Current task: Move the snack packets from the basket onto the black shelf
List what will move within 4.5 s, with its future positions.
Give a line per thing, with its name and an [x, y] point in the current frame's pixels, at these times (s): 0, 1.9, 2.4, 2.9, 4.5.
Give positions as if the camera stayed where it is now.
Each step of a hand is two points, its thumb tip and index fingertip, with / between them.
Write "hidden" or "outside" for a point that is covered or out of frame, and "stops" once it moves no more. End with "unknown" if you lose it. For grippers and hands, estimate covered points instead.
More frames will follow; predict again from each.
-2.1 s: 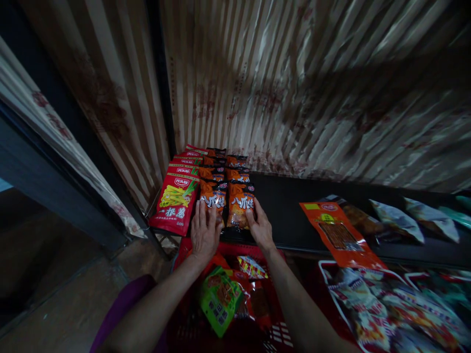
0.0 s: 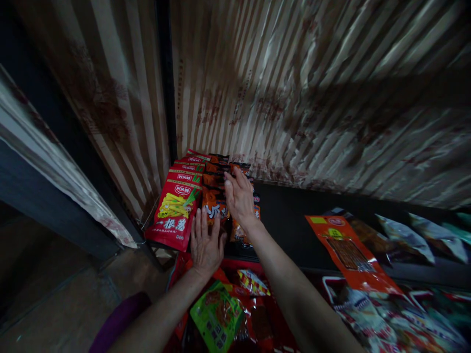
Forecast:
green snack packet: [217, 316] [217, 316] [220, 325] [236, 331] [236, 331]
left hand: [221, 233]/[218, 214] outside outside outside [253, 240]/[246, 219]
right hand: [228, 183]/[225, 174] outside unknown

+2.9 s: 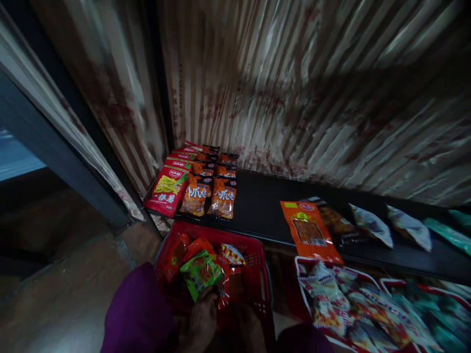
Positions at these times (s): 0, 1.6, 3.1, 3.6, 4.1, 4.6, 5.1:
left hand: [207, 306]/[217, 298] [226, 213]/[222, 197] [230, 209]/[225, 192] [230, 209]/[225, 193] [230, 209]/[225, 193] [222, 230]/[221, 212] [213, 253]/[217, 233]
right hand: [236, 305]/[231, 310] [243, 197]/[235, 192] [246, 179]/[241, 177] [244, 178]/[236, 178] unknown

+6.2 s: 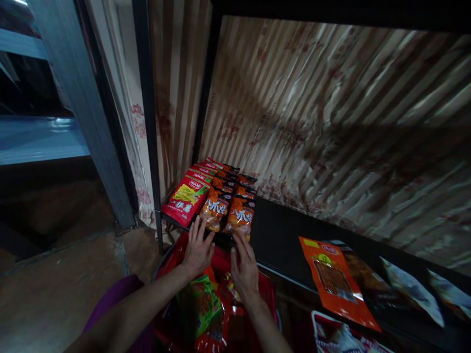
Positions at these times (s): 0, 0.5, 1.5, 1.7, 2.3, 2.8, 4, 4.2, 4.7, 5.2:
left hand: [211, 243]/[215, 232] [216, 240]/[218, 224] [211, 235]/[217, 219] [209, 236]/[217, 220] [210, 238]/[216, 222] [211, 239]/[218, 224] [216, 237]/[221, 221] [216, 236]/[221, 221] [213, 235]/[217, 217] [212, 233]/[216, 215]
right hand: [233, 249]/[232, 235] [212, 182]/[214, 182] [214, 180]/[217, 181] [218, 177]/[218, 177] [263, 240]/[264, 232] [249, 242]/[250, 233] [238, 242]/[244, 229] [228, 230]/[234, 217] [220, 204]/[230, 198] [218, 200]/[229, 195]

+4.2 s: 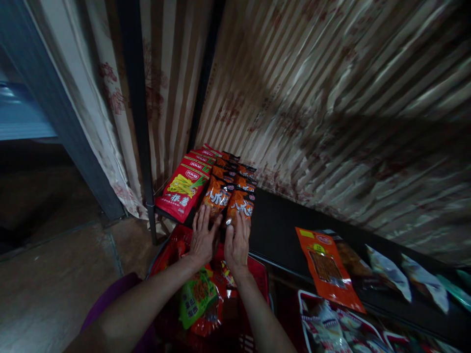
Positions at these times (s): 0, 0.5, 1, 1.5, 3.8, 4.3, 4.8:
left hand: [216, 232]/[222, 216] [213, 230]/[218, 212] [211, 228]/[217, 210] [210, 227]/[216, 209] [230, 244]/[242, 228] [229, 241]/[241, 225] [228, 242]/[237, 224]
right hand: [231, 227]/[236, 212] [222, 198]/[231, 191] [220, 194]/[230, 188] [220, 194]/[229, 187] unknown

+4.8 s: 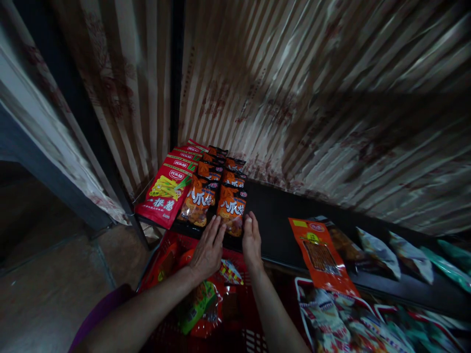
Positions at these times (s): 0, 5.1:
orange snack packet with yellow label: [230, 307] [213, 289]
left hand: [218, 244]/[226, 225] [196, 288]/[197, 288]

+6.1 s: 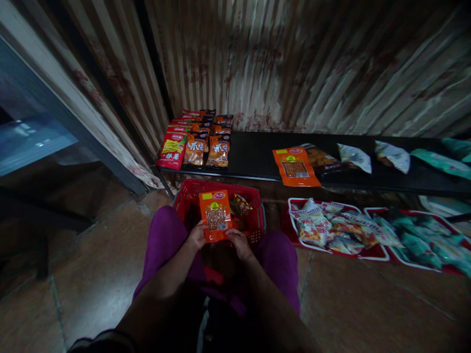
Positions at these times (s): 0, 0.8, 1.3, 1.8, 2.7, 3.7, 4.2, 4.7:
orange snack packet with yellow label: [216, 216] [225, 232] [229, 217] [237, 208] [231, 202] [230, 188] [230, 189] [232, 183]
left hand: [211, 227]/[212, 216] [218, 227]/[219, 226] [225, 188]/[223, 192] [229, 178]/[227, 183] [219, 190]/[222, 191] [221, 201]/[224, 191] [222, 202]/[225, 193] [226, 207]/[233, 200]
right hand: [227, 235]/[227, 235] [236, 226]/[236, 226] [243, 207]/[241, 206] [256, 189]/[255, 189] [249, 189]/[250, 188] [245, 201]/[247, 196] [246, 205]/[252, 193] [226, 206]/[234, 188]

